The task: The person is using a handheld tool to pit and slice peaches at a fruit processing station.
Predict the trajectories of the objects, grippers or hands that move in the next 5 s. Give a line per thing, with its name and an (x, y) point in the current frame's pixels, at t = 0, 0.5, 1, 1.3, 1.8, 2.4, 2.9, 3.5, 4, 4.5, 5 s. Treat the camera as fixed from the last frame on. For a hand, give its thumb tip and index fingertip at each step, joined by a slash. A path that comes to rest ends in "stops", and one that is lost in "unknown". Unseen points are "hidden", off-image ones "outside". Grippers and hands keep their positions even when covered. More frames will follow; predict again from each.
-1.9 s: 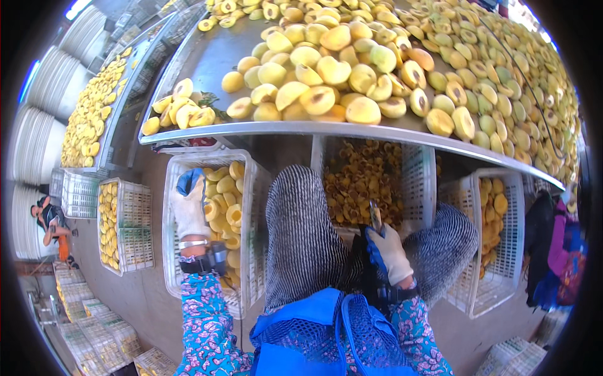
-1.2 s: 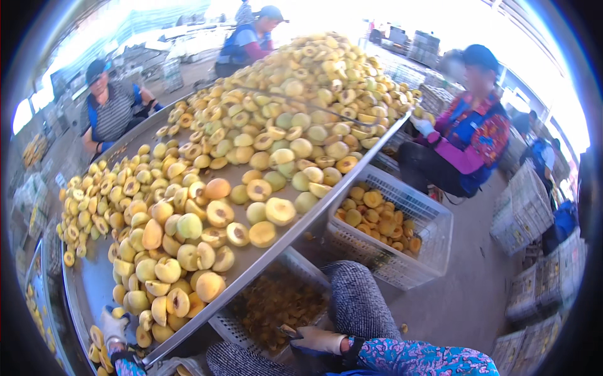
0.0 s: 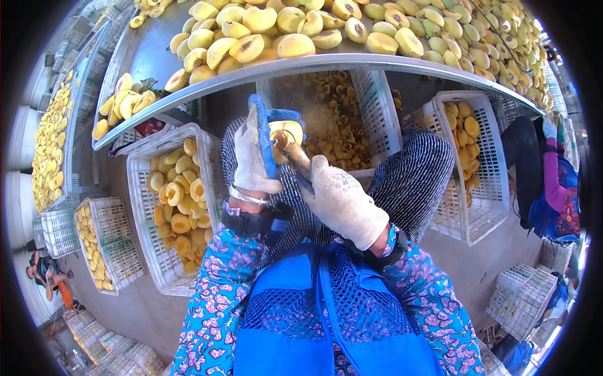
metal loop pitting tool: (296, 154) (311, 164) (277, 167) (282, 163) (289, 167) (335, 145) (330, 163) (333, 156) (289, 149) (282, 169) (322, 140)
yellow peach half: (285, 135) (304, 145) (279, 148) (282, 143) (293, 150) (263, 122) hidden hidden hidden hidden hidden
yellow peach half: (177, 81) (177, 81) (177, 81) (177, 81) (177, 81) (177, 81) (177, 81) (164, 77) (266, 133) (273, 145) (233, 131)
left hand: (257, 104)/(288, 116) (306, 115)/(310, 137) (269, 133)/(270, 128) (269, 127)/(276, 137) (278, 125)/(284, 137) (247, 99)/(256, 95) (149, 116)/(138, 107) (157, 77)/(159, 70) (231, 106)/(265, 104) (264, 121)/(272, 123) (205, 120)/(213, 117)
right hand: (302, 181)/(318, 170) (304, 189)/(312, 183) (281, 180)/(275, 181) (276, 172)/(271, 177) (289, 168)/(282, 177) (330, 160)/(329, 166) (326, 174)/(334, 176) (327, 170)/(335, 174) (289, 173)/(303, 164) (281, 188)/(286, 188) (334, 156)/(316, 171)

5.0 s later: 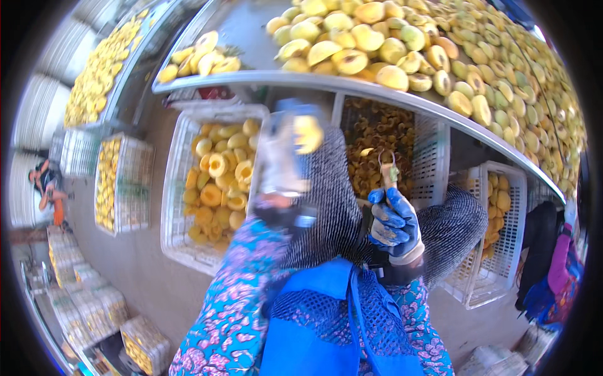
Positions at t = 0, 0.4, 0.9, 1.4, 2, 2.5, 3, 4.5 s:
metal loop pitting tool: (388, 173) (380, 186) (386, 186) (393, 148) (359, 179) (351, 196) (391, 175) (386, 161)
yellow peach half: (293, 50) (293, 50) (278, 43) (361, 159) (356, 159) (356, 173) (331, 138) hidden
yellow peach half: (322, 52) (322, 52) (322, 52) (322, 52) (322, 52) (322, 52) (322, 52) (355, 157)
left hand: (288, 113)/(296, 113) (267, 66)/(254, 49) (274, 40)/(273, 34) (338, 120)/(361, 130) (346, 133)/(363, 135) (355, 144)/(364, 153) (303, 110)/(330, 112) (336, 134)/(351, 123)
right hand: (393, 190)/(374, 198) (379, 195)/(367, 205) (383, 192)/(374, 201) (376, 159)/(370, 159) (352, 199)/(365, 198) (344, 210)/(339, 218) (388, 192)/(373, 199) (371, 165)/(359, 167)

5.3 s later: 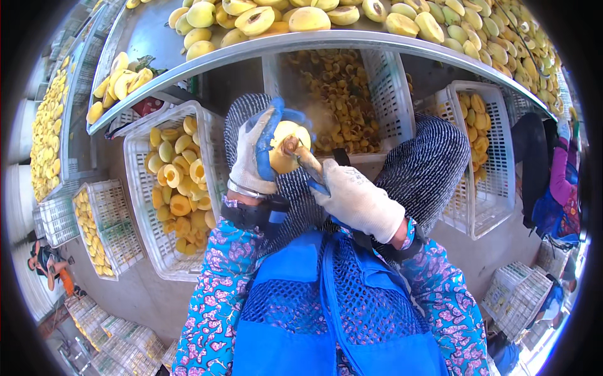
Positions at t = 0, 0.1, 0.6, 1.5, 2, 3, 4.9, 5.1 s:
metal loop pitting tool: (306, 158) (311, 181) (314, 174) (312, 167) (343, 129) (340, 113) (310, 147) (309, 145)
yellow peach half: (287, 146) (292, 159) (303, 156) (310, 147) (199, 129) hidden hidden hidden
yellow peach half: (200, 51) (200, 51) (200, 51) (200, 51) (200, 51) (226, 92) (294, 125) (297, 124)
left hand: (270, 108)/(294, 112) (294, 119)/(308, 121) (300, 119)/(312, 124) (303, 116)/(315, 119) (202, 121)/(191, 110) (189, 71)/(230, 52) (266, 105)/(296, 95) (277, 108)/(296, 94)
right hand: (313, 185)/(327, 178) (309, 205)/(314, 205) (308, 192)/(312, 195) (322, 179)/(307, 200) (343, 147)/(335, 155) (330, 135)/(336, 138) (312, 174)/(325, 154) (308, 171)/(323, 160)

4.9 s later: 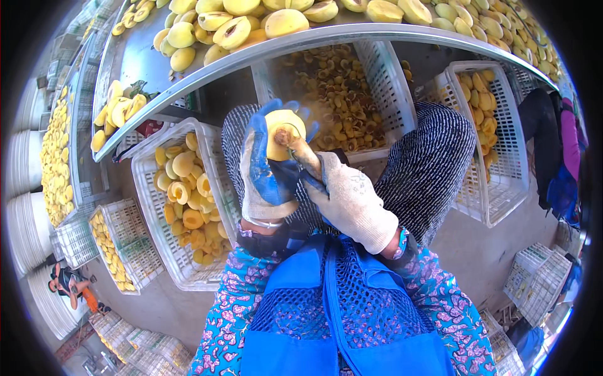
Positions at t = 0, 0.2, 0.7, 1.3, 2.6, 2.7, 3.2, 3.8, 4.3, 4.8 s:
metal loop pitting tool: (303, 153) (303, 151) (301, 163) (306, 167) (347, 123) (350, 122) (348, 139) (341, 135) (352, 131) (291, 149)
yellow peach half: (283, 133) (284, 133) (294, 139) (302, 143) hidden hidden hidden hidden hidden hidden
yellow peach half: (216, 55) (216, 55) (216, 55) (216, 55) (216, 55) (216, 55) (216, 55) (187, 67) (150, 74) (259, 135)
left hand: (249, 119)/(280, 103) (260, 121)/(280, 103) (265, 117)/(290, 120) (283, 115)/(297, 119) (116, 151)/(110, 150) (131, 104)/(125, 100) (200, 66)/(178, 63) (199, 56)/(183, 65) (148, 70)/(168, 56) (230, 110)/(267, 101)
right hand: (308, 180)/(320, 158) (305, 178)/(319, 164) (305, 188)/(314, 181) (299, 188)/(307, 194) (340, 140)/(344, 144) (341, 138)/(346, 141) (341, 153)/(346, 153) (335, 154)/(343, 160) (342, 147)/(346, 150) (296, 173)/(312, 163)

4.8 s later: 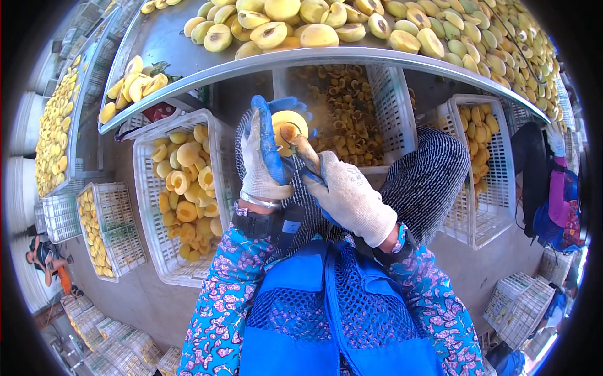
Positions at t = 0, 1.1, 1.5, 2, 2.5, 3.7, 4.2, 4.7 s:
metal loop pitting tool: (305, 152) (357, 152) (345, 160) (342, 160) (343, 94) (328, 126) (377, 130) (326, 149)
yellow peach half: (288, 131) (218, 127) hidden hidden hidden hidden hidden hidden
yellow peach half: (218, 38) (218, 38) (218, 38) (220, 47) (286, 100) hidden (314, 124) (318, 130)
left hand: (259, 105)/(291, 104) (193, 113)/(201, 106) (211, 44)/(188, 40) (220, 46)/(207, 38) (272, 98)/(268, 79) (318, 129)/(322, 117) (282, 102)/(316, 101) (301, 114)/(317, 108)
right hand: (307, 175)/(322, 169) (352, 166)/(356, 168) (341, 172)/(348, 176) (337, 174)/(342, 177) (334, 112)/(328, 120) (330, 151)/(341, 130) (363, 148)/(375, 140) (326, 176)/(339, 168)

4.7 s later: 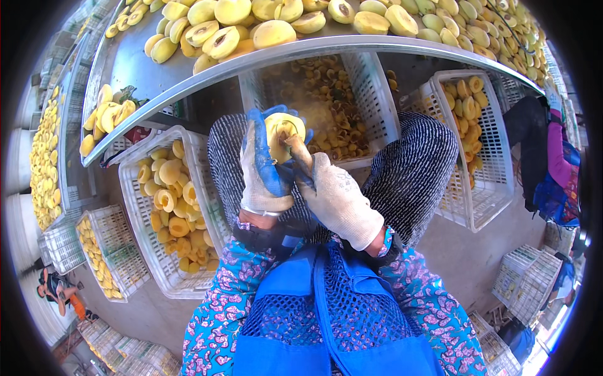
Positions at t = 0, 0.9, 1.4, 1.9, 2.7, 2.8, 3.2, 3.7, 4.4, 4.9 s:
metal loop pitting tool: (299, 151) (302, 183) (298, 169) (286, 158) (333, 135) (329, 138) (333, 137) (329, 139) (281, 156) (289, 156)
yellow peach half: (283, 135) (301, 161) (298, 146) (286, 130) hidden hidden hidden hidden hidden hidden
yellow peach half: (202, 33) (202, 33) (202, 33) (202, 33) (202, 33) (202, 33) (201, 36) (180, 104) (252, 139) (263, 138)
left hand: (264, 120)/(282, 110) (300, 128)/(307, 138) (289, 109)/(304, 119) (266, 99)/(281, 102) (176, 52)/(160, 50) (204, 32)/(183, 29) (211, 38)/(196, 31) (155, 95)/(173, 79) (216, 115)/(252, 101) (238, 112)/(261, 107)
right hand: (302, 180)/(315, 168) (302, 193)/(299, 207) (316, 182)/(301, 199) (302, 177)/(287, 193) (327, 152)/(335, 156) (324, 154)/(332, 158) (327, 155)/(331, 155) (321, 157)/(325, 158) (285, 185)/(300, 176) (286, 177)/(294, 180)

